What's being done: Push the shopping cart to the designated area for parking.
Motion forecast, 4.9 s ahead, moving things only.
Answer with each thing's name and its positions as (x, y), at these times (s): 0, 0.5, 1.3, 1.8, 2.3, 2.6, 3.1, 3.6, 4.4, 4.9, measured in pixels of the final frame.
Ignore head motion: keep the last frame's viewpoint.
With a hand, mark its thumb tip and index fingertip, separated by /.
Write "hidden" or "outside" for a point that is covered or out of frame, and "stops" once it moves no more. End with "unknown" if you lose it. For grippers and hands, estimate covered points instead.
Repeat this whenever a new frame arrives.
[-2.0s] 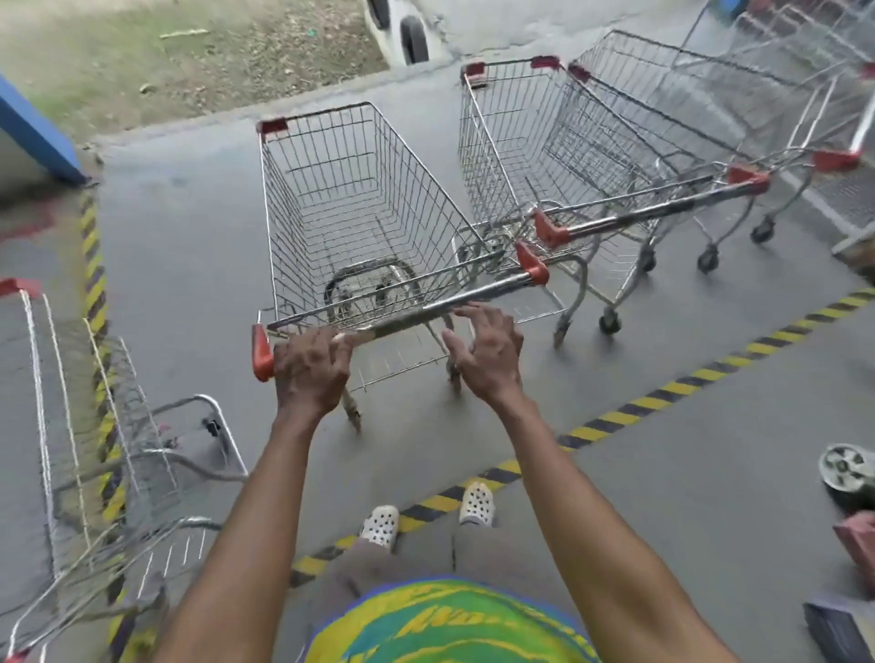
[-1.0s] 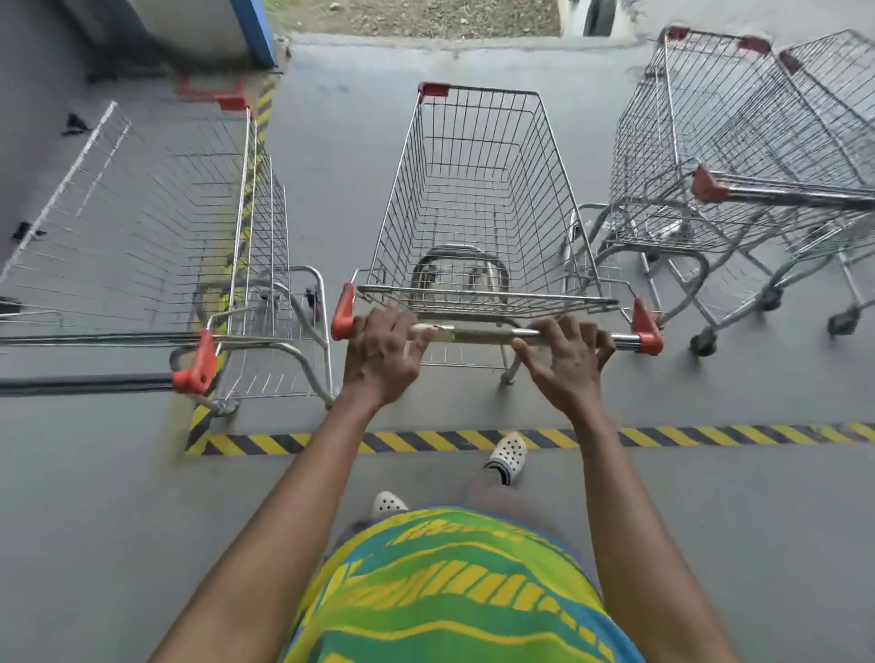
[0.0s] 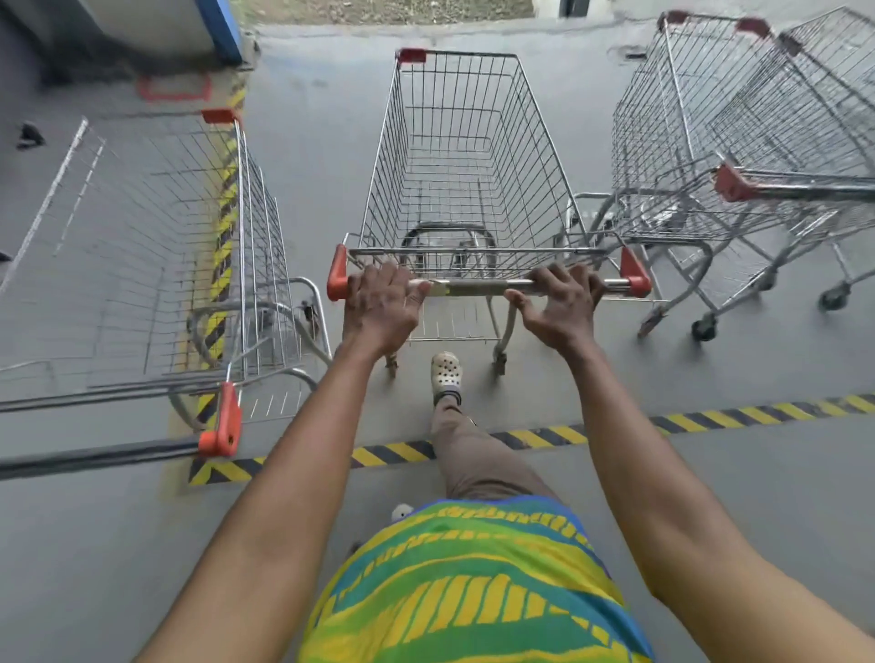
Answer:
wire shopping cart with one red front corner: (468, 191) (453, 37) outside (398, 60) (392, 194) (388, 266) (390, 336) (391, 334) (383, 330) (379, 337)
left hand: (421, 284)/(407, 285) (414, 121)/(401, 133) (364, 51)/(356, 64) (369, 142)/(359, 158) (363, 285)/(348, 289) (361, 362)/(342, 354) (355, 427)/(338, 418) (349, 423)/(328, 405) (345, 416)/(328, 406) (341, 422)/(325, 415)
right hand: (511, 292)/(531, 293) (487, 129)/(502, 135) (431, 51)/(447, 62) (442, 140)/(461, 150) (452, 283)/(475, 281) (456, 353)/(483, 343) (456, 422)/(485, 408) (452, 423)/(481, 408) (445, 417)/(473, 406) (442, 421)/(471, 412)

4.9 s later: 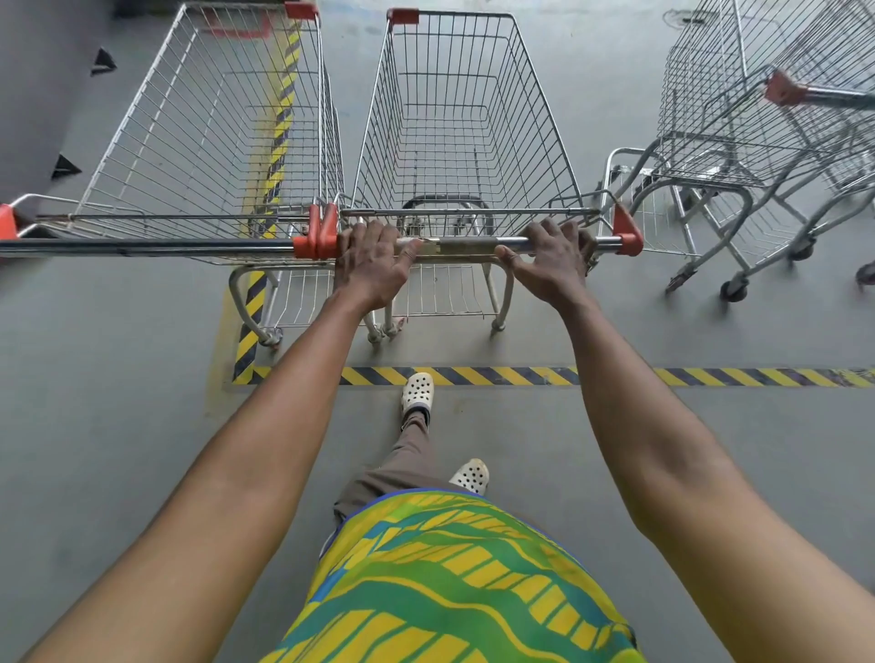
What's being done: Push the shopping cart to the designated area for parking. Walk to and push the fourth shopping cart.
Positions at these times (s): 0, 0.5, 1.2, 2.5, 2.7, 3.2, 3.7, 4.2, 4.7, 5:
wire shopping cart with one red front corner: (458, 156) (457, 155) (451, 159) (452, 160) (453, 160) (453, 162) (438, 175) stops
left hand: (414, 241)/(395, 246) (413, 241)/(396, 245) (336, 200)/(320, 221) (335, 223)/(326, 218) (335, 222)/(325, 216) (341, 222)/(329, 220) (548, 338)/(538, 326) (665, 307)/(659, 294) outside outside
right hand: (500, 247)/(523, 251) (499, 249)/(523, 251) (500, 247)/(520, 247) (582, 221)/(604, 228) (584, 221)/(606, 227) (585, 222)/(605, 230) (590, 332)/(620, 314) (703, 314)/(717, 310) outside/(874, 280) outside

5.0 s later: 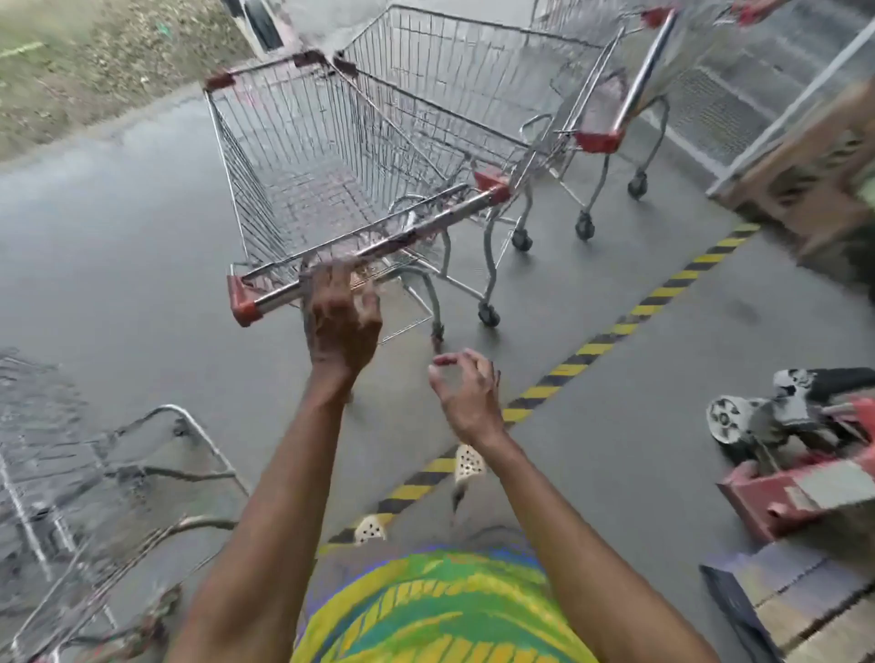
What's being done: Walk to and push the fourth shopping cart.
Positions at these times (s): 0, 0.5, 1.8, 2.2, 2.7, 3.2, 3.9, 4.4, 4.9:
wire shopping cart with two red front corners: (328, 185) (324, 197) (231, 261) (193, 177) (153, 106) (122, 127) (160, 239) (204, 285) (222, 324)
left hand: (362, 287)/(354, 268) (326, 286)/(309, 294) (176, 431)/(156, 424) (110, 258)/(92, 261) (59, 133)/(47, 141) (35, 163)/(24, 176) (72, 351)/(28, 345) (158, 452)/(111, 439) (203, 554)/(178, 535)
right hand: (433, 368)/(437, 362) (432, 255)/(431, 255) (253, 337)/(287, 357) (177, 188)/(216, 216) (119, 85)/(158, 106) (96, 117)/(137, 140) (146, 285)/(188, 299) (222, 363)/(273, 367) (253, 459)/(322, 454)

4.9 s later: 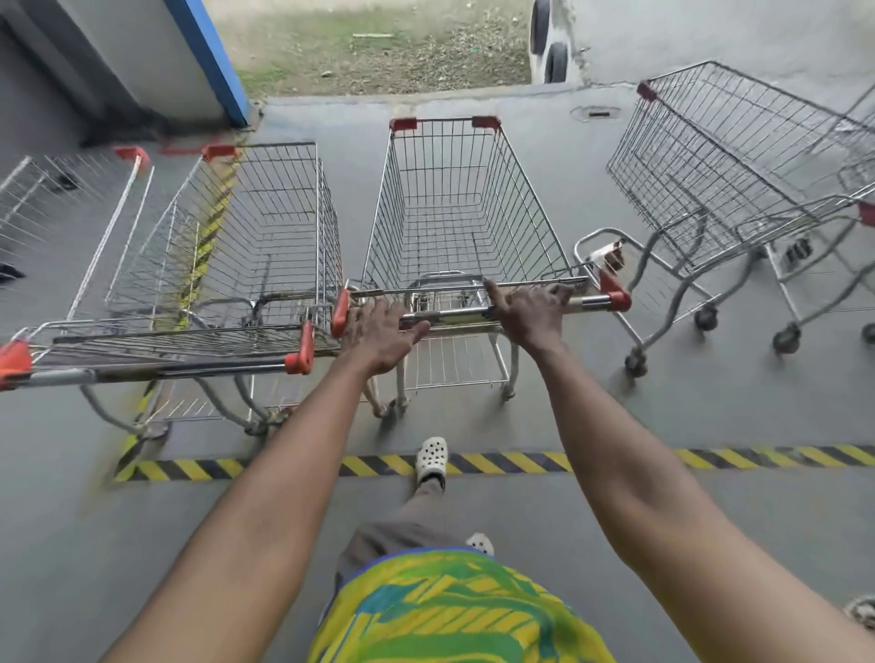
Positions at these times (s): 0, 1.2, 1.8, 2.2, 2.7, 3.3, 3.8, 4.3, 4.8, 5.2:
wire shopping cart with two red front corners: (455, 232) (440, 249) (440, 251) (439, 251) (441, 253) (443, 252) (441, 247) (460, 230) (472, 231) (466, 224)
left hand: (427, 323)/(402, 316) (408, 342)/(383, 327) (418, 343)/(390, 323) (412, 347)/(389, 326) (405, 347)/(382, 340) (395, 359)/(378, 329) (412, 356)/(383, 319) (442, 336)/(408, 298) (444, 336)/(418, 297) (431, 312)/(410, 300)
right hand: (486, 286)/(516, 321) (475, 304)/(496, 336) (485, 303)/(505, 330) (483, 307)/(500, 337) (476, 308)/(492, 339) (475, 309)/(493, 342) (481, 306)/(501, 335) (502, 284)/(519, 316) (510, 288)/(525, 324) (491, 290)/(521, 322)

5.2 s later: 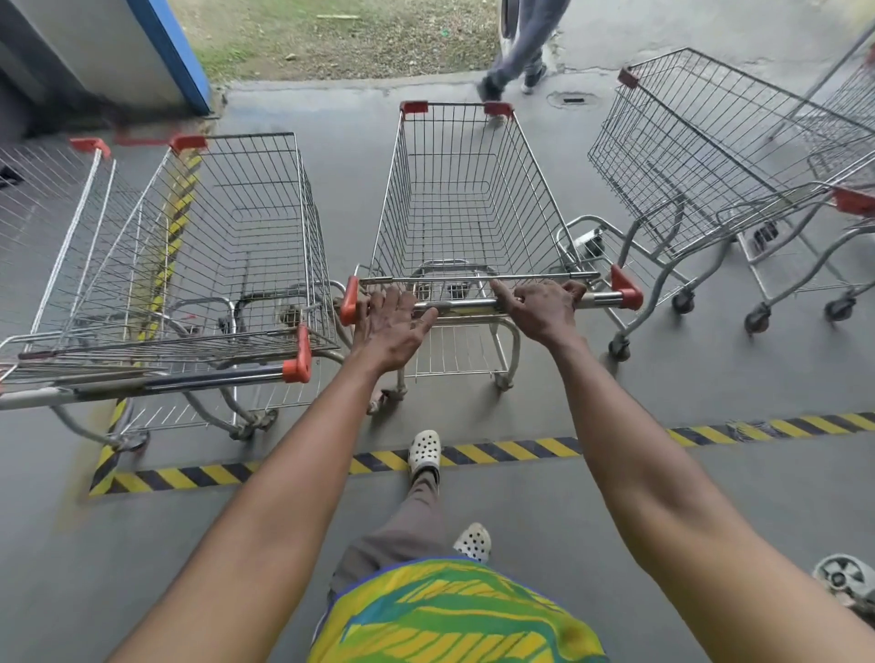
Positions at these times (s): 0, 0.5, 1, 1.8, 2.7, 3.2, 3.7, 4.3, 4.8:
wire shopping cart with two red front corners: (465, 219) (454, 203) (457, 204) (448, 170) (431, 129) (455, 192) (454, 242) (443, 250) (440, 244)
left hand: (433, 311)/(409, 299) (424, 300)/(402, 286) (420, 304)/(399, 292) (402, 257)/(380, 250) (403, 211)/(382, 207) (427, 282)/(403, 275) (415, 337)/(393, 326) (404, 347)/(380, 332) (407, 342)/(380, 321)
right hand: (492, 286)/(521, 317) (478, 272)/(510, 302) (477, 280)/(510, 306) (451, 248)/(482, 261) (447, 198)/(483, 215) (474, 272)/(516, 284) (466, 330)/(505, 338) (454, 337)/(495, 344) (458, 333)/(501, 341)

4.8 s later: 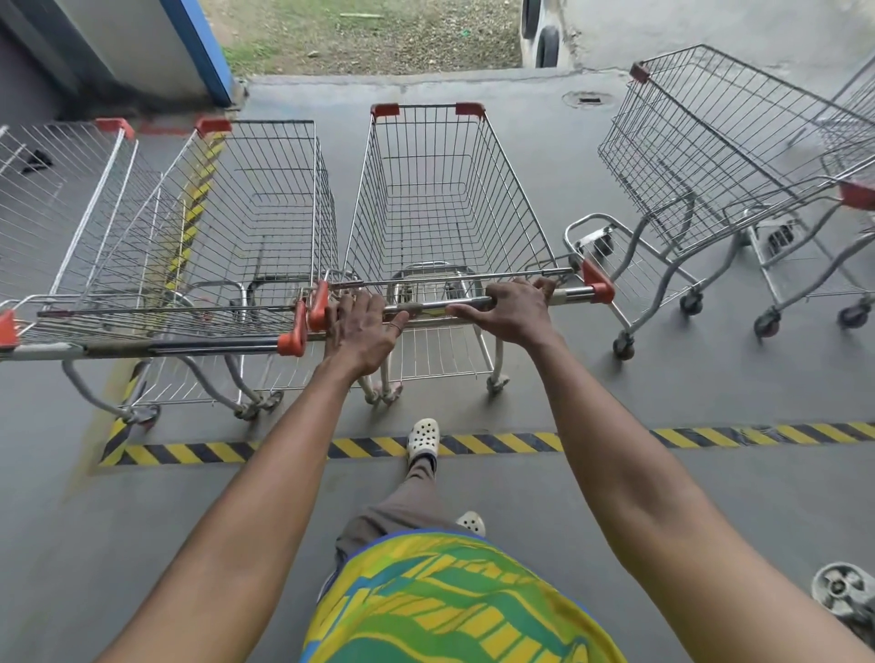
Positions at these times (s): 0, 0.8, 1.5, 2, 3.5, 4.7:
left hand: (402, 313)/(378, 294) (401, 326)/(381, 313) (400, 322)/(379, 309) (401, 315)/(379, 295) (352, 310)/(338, 333) (471, 330)/(433, 352)
right hand: (452, 305)/(493, 316) (451, 318)/(495, 329) (449, 316)/(493, 325) (450, 307)/(494, 318) (446, 328)/(491, 336) (481, 328)/(519, 334)

